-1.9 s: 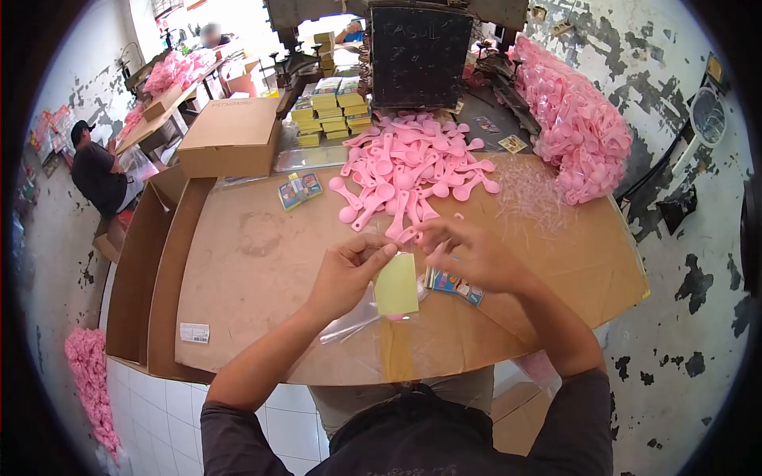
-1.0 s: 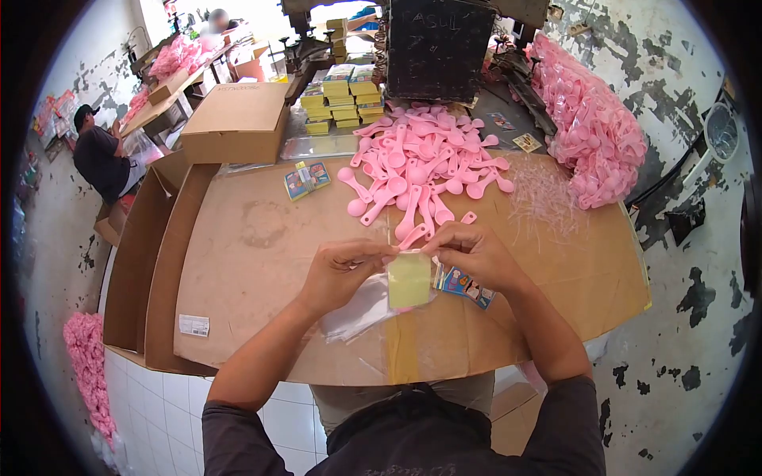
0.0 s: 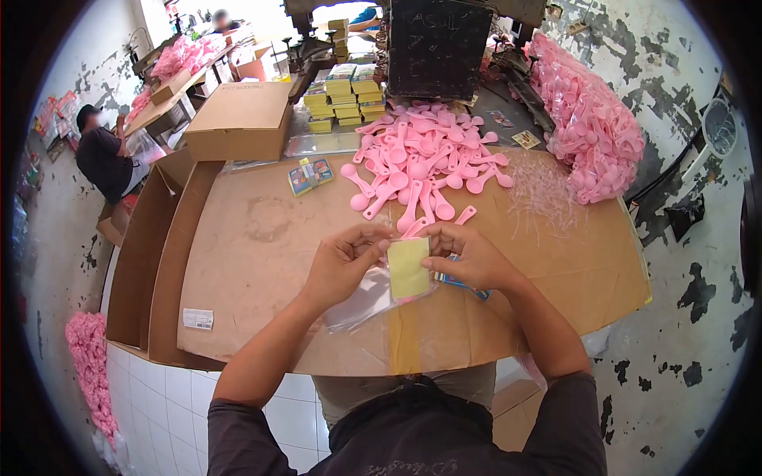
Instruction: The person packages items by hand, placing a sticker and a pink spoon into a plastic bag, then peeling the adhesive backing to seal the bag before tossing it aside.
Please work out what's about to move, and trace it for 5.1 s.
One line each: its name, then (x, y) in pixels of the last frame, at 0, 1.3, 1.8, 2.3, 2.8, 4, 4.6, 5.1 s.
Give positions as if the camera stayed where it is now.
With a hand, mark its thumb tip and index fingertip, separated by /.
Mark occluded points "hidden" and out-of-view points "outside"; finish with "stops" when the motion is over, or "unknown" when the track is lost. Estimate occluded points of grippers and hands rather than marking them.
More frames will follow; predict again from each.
clear plastic bag: hidden (384, 291) (370, 285) (374, 304) (382, 301) (379, 292) (388, 299) (392, 277)
blue picture sticker with yellow back: hidden (451, 253) (433, 244) (428, 264) (422, 271) (393, 278) (397, 293) (398, 277)
pink plastic spoon: (458, 223) (458, 223) (458, 223) (458, 223) (458, 223) (440, 238) (390, 299) (395, 301)
left hand: (388, 244)/(393, 233) (389, 259)/(384, 250) (385, 254)/(386, 242) (400, 273)/(404, 251) (402, 276)/(408, 250) (394, 259)/(399, 247) (399, 267)/(407, 254) (399, 277)/(411, 245)
right hand: (425, 265)/(414, 239) (457, 257)/(452, 245) (444, 243)/(437, 225) (442, 249)/(430, 236) (432, 258)/(421, 245) (471, 227)/(459, 221) (431, 255)/(423, 245) (437, 247)/(426, 235)

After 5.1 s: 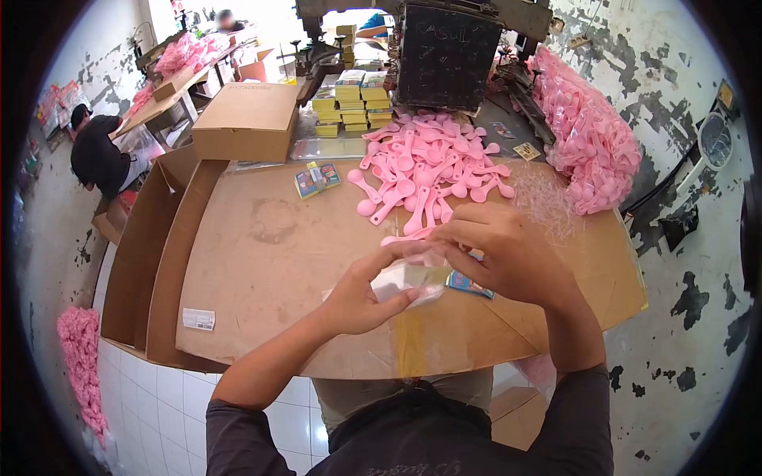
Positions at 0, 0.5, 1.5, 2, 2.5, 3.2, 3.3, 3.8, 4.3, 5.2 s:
clear plastic bag: (407, 280) (419, 284) (413, 286) (404, 277) (419, 279) (422, 285) (422, 286) (419, 272) (190, 211) hidden
blue picture sticker with yellow back: (413, 280) (419, 288) (413, 291) (404, 279) (418, 276) (422, 283) (422, 284) (419, 270) (186, 214) hidden
pink plastic spoon: (407, 304) (414, 306) hidden hidden (415, 301) (417, 309) (417, 311) (419, 298) (197, 205) hidden
blue picture sticker with yellow back: hidden hidden (480, 275) (480, 275) (480, 275) (480, 275) (480, 275) (480, 275) (480, 275) (472, 250)
thin adhesive backing strip: hidden hidden (462, 221) (518, 208) hidden hidden hidden hidden hidden hidden
left hand: (412, 281)/(426, 250) (407, 257)/(415, 245) (407, 264)/(409, 236) (390, 242)/(390, 223) (401, 252)/(406, 237) (394, 261)/(405, 251) (396, 261)/(405, 253) (394, 255)/(400, 236) (195, 241)/(220, 218) (408, 259)/(407, 251)
right hand: (452, 252)/(443, 240) (440, 247)/(431, 234) (483, 202)/(485, 200) (520, 206)/(519, 186) (432, 259)/(422, 245) (442, 256)/(433, 252) (441, 257)/(432, 254) (436, 272)/(422, 250) (485, 262)/(483, 238) (470, 251)/(465, 238)

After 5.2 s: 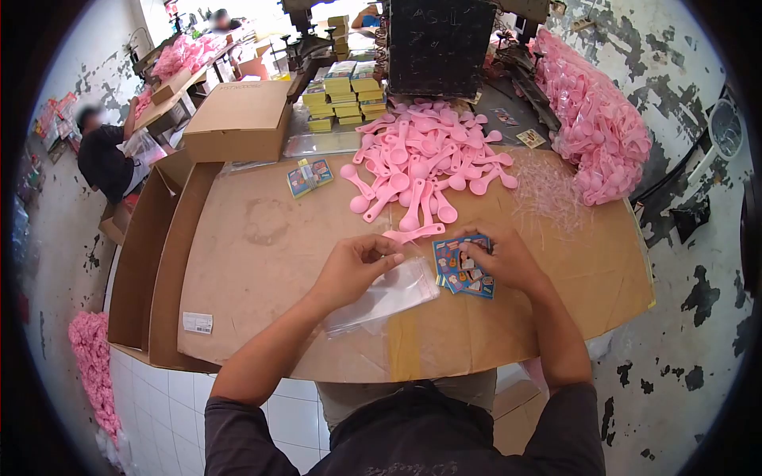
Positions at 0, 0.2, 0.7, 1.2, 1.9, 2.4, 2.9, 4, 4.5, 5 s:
clear plastic bag: (381, 294) (370, 300) (376, 305) (379, 285) (374, 285) (381, 295) (390, 292) (400, 291) (410, 285) (414, 279)
blue picture sticker with yellow back: (461, 255) (451, 246) (423, 274) (382, 272) (377, 272) (382, 293) (365, 307) (372, 311) (399, 297) (403, 284)
pink plastic spoon: (412, 234) (412, 234) (412, 234) (414, 233) (440, 232) (385, 290) (387, 293) hidden hidden hidden
left hand: (400, 260)/(399, 251) (402, 260)/(404, 253) (415, 282)/(418, 258) (392, 253)/(396, 240) (394, 254)/(397, 239) (397, 258)/(405, 246) (396, 282)/(407, 236) (394, 266)/(400, 232) (396, 255)/(401, 228) (397, 256)/(404, 243)
right hand: (467, 249)/(461, 235) (459, 240)/(454, 227) (434, 267)/(425, 248) (439, 234)/(427, 221) (474, 219)/(460, 214) (428, 253)/(405, 222) (437, 253)/(435, 246) (520, 184)/(516, 187) (459, 247)/(451, 223) (433, 251)/(425, 245)

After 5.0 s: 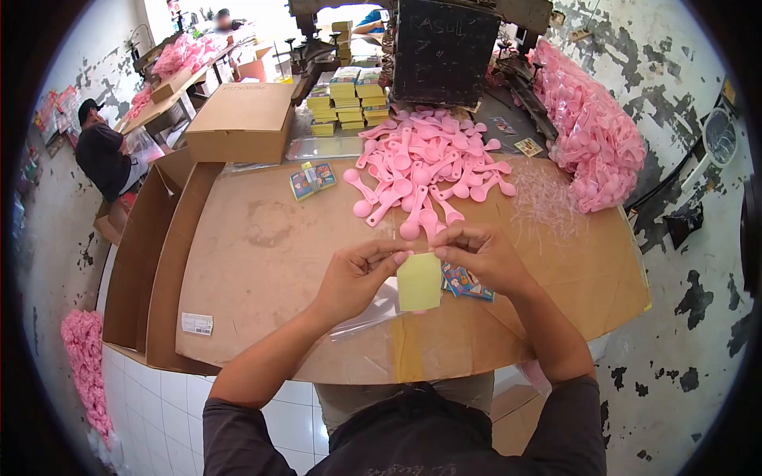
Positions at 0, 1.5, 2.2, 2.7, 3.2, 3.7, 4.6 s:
clear plastic bag: (419, 281) (159, 186) hidden hidden hidden hidden hidden
blue picture sticker with yellow back: (419, 282) (158, 189) hidden hidden hidden hidden hidden
clear plastic bag: hidden (379, 301) (388, 297) (383, 300) (370, 281) (379, 298) (386, 289)
blue picture sticker with yellow back: (470, 277) (470, 277) (458, 257) (427, 289) (425, 288) (443, 249) (403, 272)
left hand: (404, 259)/(410, 246) (181, 211)/(204, 184) (396, 273)/(389, 263) (394, 270)/(389, 264) (378, 243)/(380, 235) (398, 261)/(396, 243) (396, 263)/(403, 244)
right hand: (439, 253)/(431, 248) (477, 252)/(472, 228) (472, 257)/(469, 248) (436, 292)/(432, 282) (435, 290)/(431, 279) (457, 249)/(458, 224) (440, 251)/(430, 242)

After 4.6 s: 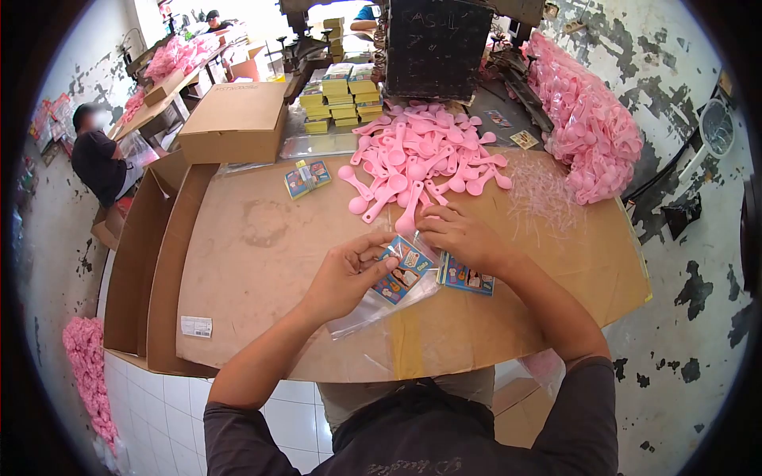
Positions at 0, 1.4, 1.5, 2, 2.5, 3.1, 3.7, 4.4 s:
clear plastic bag: (383, 286) (384, 296) (384, 299) (402, 300) (415, 296) (398, 310) (393, 288) (412, 274)
blue picture sticker with yellow back: (400, 269) (397, 291) (397, 293) (408, 313) (415, 303) (400, 313) (392, 293) (412, 274)
pink plastic spoon: (426, 214) (389, 293) (389, 296) (402, 302) (393, 317) (383, 334) hidden hidden
thin adhesive backing strip: hidden hidden hidden hidden hidden (388, 239) (551, 185) hidden
left hand: (393, 260)/(399, 240) (398, 265)/(406, 241) (401, 269)/(409, 243) (399, 266)/(406, 234) (415, 280)/(423, 244) (408, 279)/(405, 242) (395, 256)/(399, 230) (391, 256)/(393, 245)
right hand: (437, 247)/(427, 238) (435, 252)/(414, 223) (431, 258)/(412, 228) (423, 282)/(418, 273) (428, 252)/(427, 240) (408, 246)/(410, 231) (560, 187)/(559, 169) (430, 253)/(423, 241)

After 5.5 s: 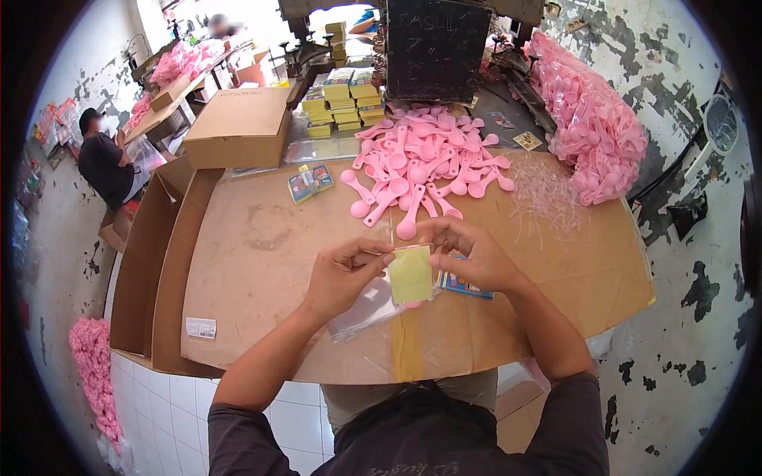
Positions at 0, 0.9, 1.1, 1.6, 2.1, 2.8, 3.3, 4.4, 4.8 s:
clear plastic bag: hidden (377, 298) (382, 297) (365, 295) (375, 304) (374, 309) (379, 308) (379, 305) (394, 301)
blue picture sticker with yellow back: hidden (467, 276) (472, 273) (423, 287) (443, 246) (428, 267) (392, 291) (397, 286) (394, 304)
pink plastic spoon: (431, 211) (431, 211) (431, 211) (431, 211) (431, 211) (431, 211) (431, 211) (385, 291) (385, 308)
left hand: (387, 260)/(389, 248) (364, 249)/(361, 231) (395, 280)/(387, 264) (384, 255)/(385, 243) (393, 268)/(390, 234) (399, 273)/(396, 237) (397, 273)/(401, 252) (396, 267)/(406, 257) (396, 276)/(409, 249)
right hand: (429, 261)/(419, 236) (479, 272)/(476, 251) (482, 268)/(479, 256) (432, 280)/(428, 270) (453, 238)/(446, 222) (439, 257)/(432, 242) (427, 254)/(425, 246) (421, 249)/(414, 218) (421, 271)/(413, 262)

